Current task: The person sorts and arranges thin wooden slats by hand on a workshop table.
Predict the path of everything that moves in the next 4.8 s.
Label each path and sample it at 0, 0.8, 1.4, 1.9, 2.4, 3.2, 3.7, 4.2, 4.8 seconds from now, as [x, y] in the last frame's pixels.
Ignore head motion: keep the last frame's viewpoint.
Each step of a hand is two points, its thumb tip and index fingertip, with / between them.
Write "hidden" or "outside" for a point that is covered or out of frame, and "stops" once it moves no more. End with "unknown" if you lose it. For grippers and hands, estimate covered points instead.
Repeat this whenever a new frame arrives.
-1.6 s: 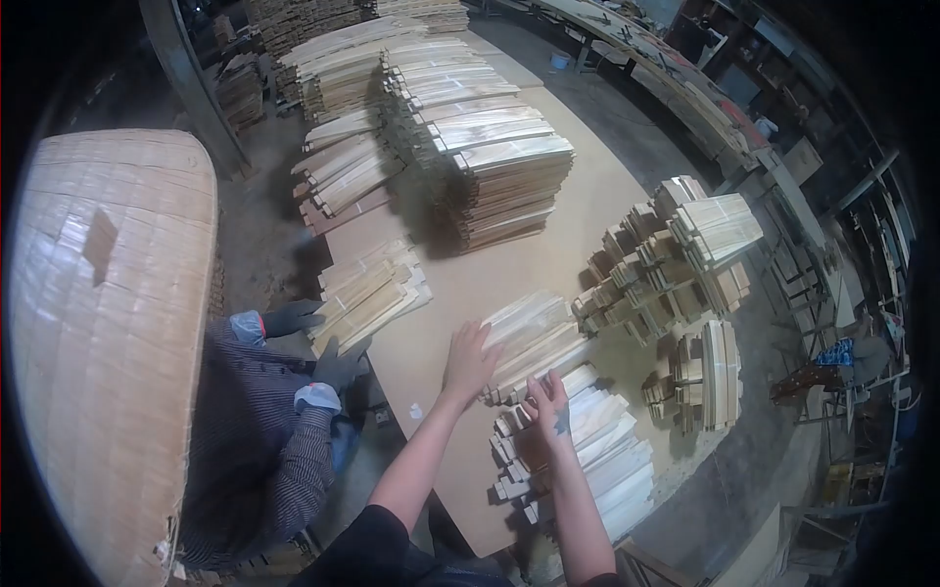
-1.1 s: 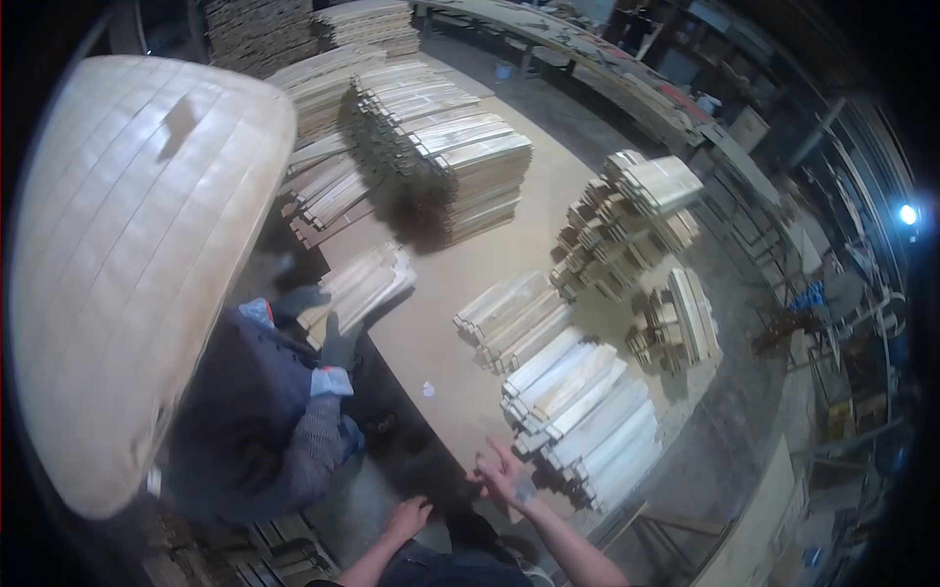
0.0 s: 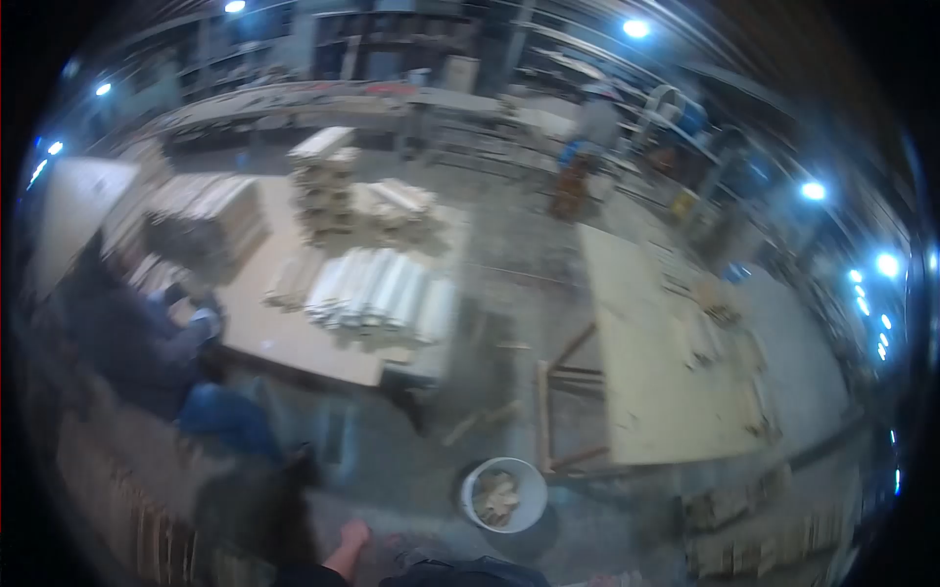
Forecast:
reddish-brown slat bundle: hidden hidden hidden hidden hidden [656, 389] [650, 409] [650, 409] [639, 405]
cream slat bundle: hidden hidden hidden hidden hidden [688, 409] [688, 409] [700, 399] [713, 397]
left hand: [372, 535]/[365, 536] [608, 536]/[595, 538] [750, 420]/[745, 418] [767, 397]/[745, 397] [744, 403]/[730, 407] [662, 406]/[654, 398] [670, 416]/[666, 405] [682, 418]/[680, 409] [646, 426]/[638, 416]
right hand: [580, 551]/[578, 552] outside [767, 438]/[767, 438] [758, 402]/[753, 399] [739, 412]/[736, 404] [703, 427]/[708, 403] [700, 427]/[702, 404] [700, 431]/[702, 406] [678, 432]/[676, 415]

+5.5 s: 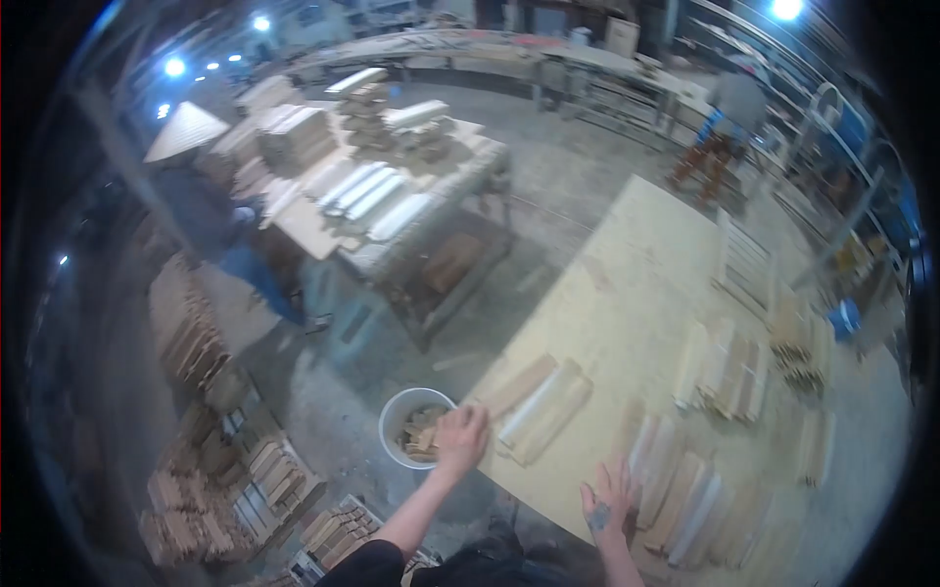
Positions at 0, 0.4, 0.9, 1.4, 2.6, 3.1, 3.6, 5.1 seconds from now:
pink and white slat bundle: [640, 458] [640, 458] [640, 458] [640, 458] [640, 458] [640, 458] [640, 458] [606, 442]
cream slat bundle: [656, 470] [656, 470] [656, 470] [656, 470] [656, 470] [656, 470] [656, 470] [617, 455]
left hand: [484, 427]/[485, 411] [473, 408]/[470, 402] [532, 436]/[518, 413] [543, 442]/[534, 431] [511, 394]/[495, 380] [525, 418]/[504, 397] [531, 459]/[530, 435] [588, 475]/[582, 460]
right hand: [582, 490]/[599, 466] [511, 472]/[518, 441] [565, 487]/[574, 465] [569, 462]/[568, 452] [549, 449]/[562, 431] [529, 459]/[542, 438] [633, 507]/[651, 489] [613, 485]/[645, 466]

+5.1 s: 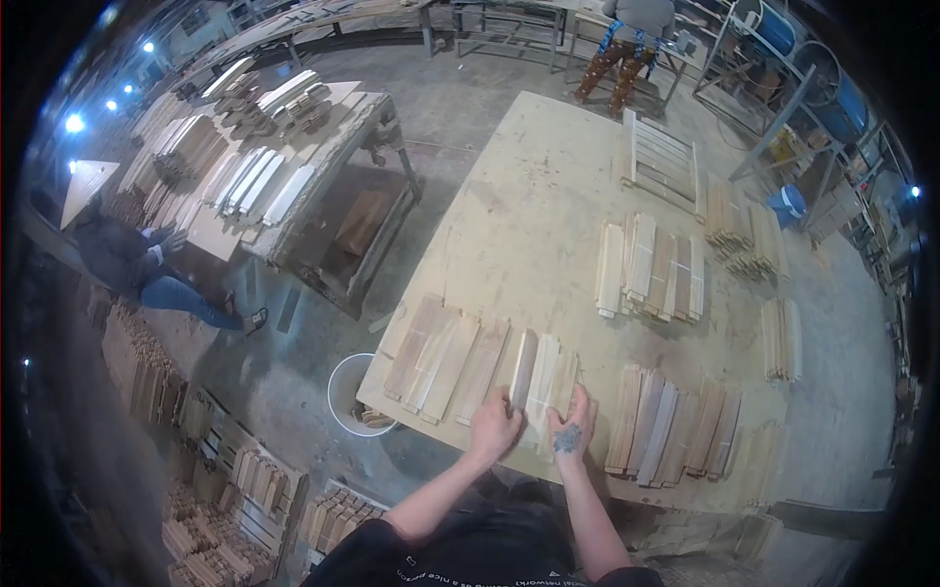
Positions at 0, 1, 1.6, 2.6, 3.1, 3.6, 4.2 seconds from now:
reddish-brown slat bundle: [413, 346] [413, 346] [418, 341] [404, 370] stops
tan slat bundle: [452, 368] [452, 368] [452, 368] [452, 368] [440, 390] [523, 406] [527, 417]
pink and white slat bundle: [521, 371] [491, 394] stops
cream slat bundle: [543, 382] [540, 376] [510, 399] stops
yellowish slat bundle: [562, 392] [579, 396] [592, 396] [526, 409] [526, 409] [526, 409] hidden
left hand: [517, 408]/[506, 393] [540, 416]/[523, 385] [431, 371]/[416, 360] [381, 442]/[385, 446] [424, 434]/[429, 441] [503, 450]/[493, 459] [491, 446]/[486, 438]
right hand: [550, 414]/[579, 388] [564, 427]/[589, 407] [583, 428]/[595, 412] [531, 486]/[524, 483] [529, 468]/[516, 466] [531, 458]/[533, 456] [516, 469]/[507, 471]

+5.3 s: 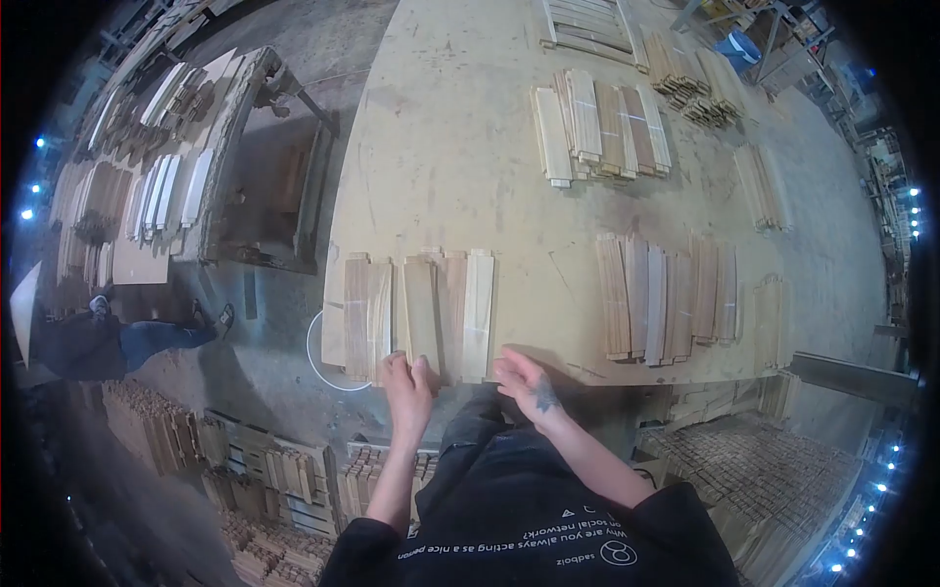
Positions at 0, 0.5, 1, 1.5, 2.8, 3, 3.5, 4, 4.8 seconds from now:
reddish-brown slat bundle: [355, 316] [355, 316] [355, 316] [355, 316] [430, 304] [443, 303] [446, 310] [445, 320] [445, 329]
pale streaked slat bundle: [380, 320] [380, 320] [380, 320] [380, 320] [457, 308] [478, 308] [499, 321] stops
tan slat bundle: [421, 314] [428, 321] [518, 271] [566, 111] [569, 119] stops
cream slat bundle: [477, 314] [493, 318] [610, 291] [610, 291] hidden hidden hidden hidden hidden
left hand: [417, 359]/[406, 359] [434, 362]/[437, 362] [515, 308]/[492, 281] [575, 140]/[549, 127] [459, 356]/[440, 326] [467, 359]/[452, 328] [447, 382]/[443, 362] [544, 353]/[529, 317] [443, 371]/[432, 354]
right hand: [499, 370]/[504, 351] [504, 362]/[512, 349] [567, 356]/[573, 337] [666, 372]/[673, 359] [520, 363]/[561, 314] [524, 374]/[560, 321] [556, 389]/[563, 372] [554, 397]/[549, 386] [559, 385]/[563, 359]

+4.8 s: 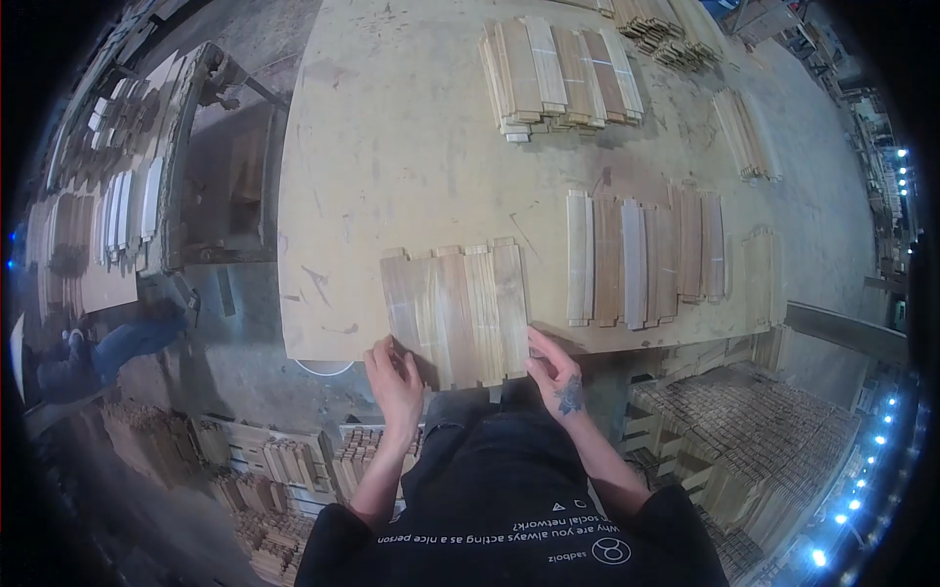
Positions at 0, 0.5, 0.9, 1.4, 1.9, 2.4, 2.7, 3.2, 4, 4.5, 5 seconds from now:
reddish-brown slat bundle: [401, 311] [400, 318] [404, 320] [408, 324] [417, 327] [472, 323] [421, 318] [447, 330] [345, 236] [320, 179] [321, 181]
white-edged slat bundle: [579, 257] [579, 257] [579, 257] [579, 257] [579, 257] [579, 257] [579, 257] [579, 257] [579, 257] [579, 257] [493, 302]
light brown slat bundle: [607, 260] [607, 260] [607, 260] [607, 260] [607, 260] [607, 260] [607, 260] [607, 260] [607, 260] [608, 249] [521, 306]
left hand: [405, 356]/[390, 339] [399, 371]/[406, 373] [411, 376]/[413, 373] [443, 378]/[452, 376] [456, 378]/[463, 372] [436, 382]/[438, 373] [430, 376]/[437, 368] [468, 375]/[471, 365] [385, 298]/[358, 272] [312, 216]/[306, 215] [484, 361]/[474, 362]
right hand: [530, 361]/[532, 332] [523, 372]/[519, 371] [525, 379]/[521, 381] [511, 382]/[512, 388] [507, 383]/[510, 383] [510, 383]/[508, 382] [512, 382]/[509, 385] [511, 380]/[509, 386] [583, 337]/[590, 322] [570, 306]/[620, 279] [512, 375]/[534, 358]

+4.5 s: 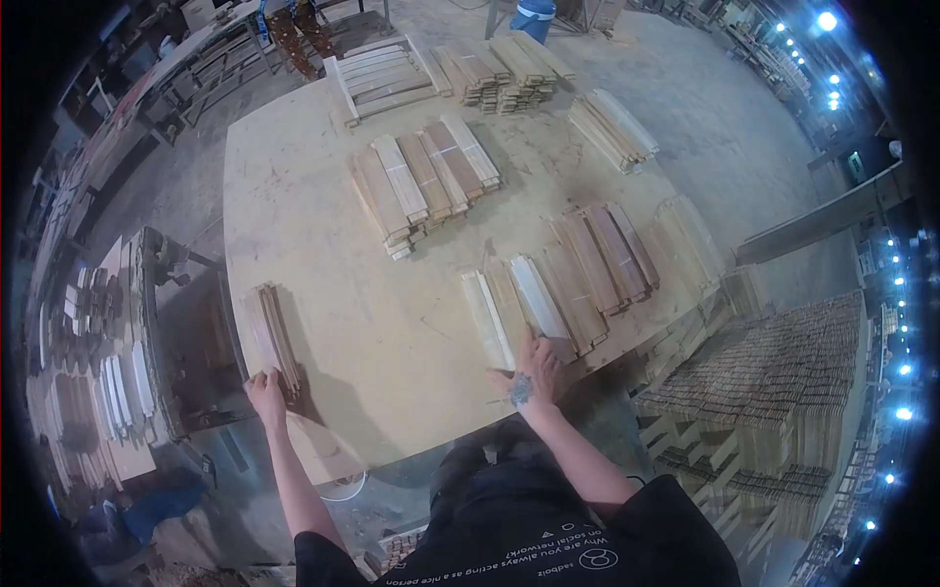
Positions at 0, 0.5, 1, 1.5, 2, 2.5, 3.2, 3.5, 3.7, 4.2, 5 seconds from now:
white-edged slat bundle: [488, 321] [434, 393] [449, 392] [464, 387] [470, 392] [482, 385] [490, 392] [419, 386] [316, 349] [299, 336] [299, 336]
light brown slat bundle: [511, 310] [458, 388] [483, 378] [484, 374] [484, 374] [489, 375] [497, 387] [426, 383] [322, 348] [309, 335] [309, 335]
grey-white slat bundle: [540, 304] [540, 304] [540, 304] [541, 307] [565, 332] [541, 365] [482, 393] [409, 387] [308, 349] [290, 338] [290, 338]
pale yellow slat bundle: hidden hidden hidden hidden [532, 304] [532, 304] [532, 304] [527, 309] [531, 316] [521, 324] [458, 390]
beige slat bundle: hidden hidden hidden hidden hidden [552, 299] [552, 299] [550, 301] [555, 302] [539, 317] [493, 384]
pale banded slat bundle: hidden hidden hidden [569, 290] [569, 290] [569, 290] [569, 290] [572, 291] [572, 290] [552, 308] [508, 370]
left hand: [273, 371]/[270, 371] [442, 443]/[435, 447] [457, 442]/[454, 430] [460, 435]/[457, 420] [471, 442]/[462, 433] [511, 429]/[478, 423] [523, 433]/[502, 426] [437, 428]/[420, 422] [343, 389]/[308, 370] [437, 389]/[423, 380] [490, 435]/[484, 436]
right hand: [496, 371]/[529, 330] [471, 446]/[488, 424] [510, 438]/[507, 447] [554, 349]/[572, 314] [587, 376]/[587, 351] [571, 389]/[563, 384] [552, 354]/[556, 330] [545, 364]/[558, 327] [552, 364]/[578, 322] [543, 378]/[578, 328] [541, 424]/[536, 425]

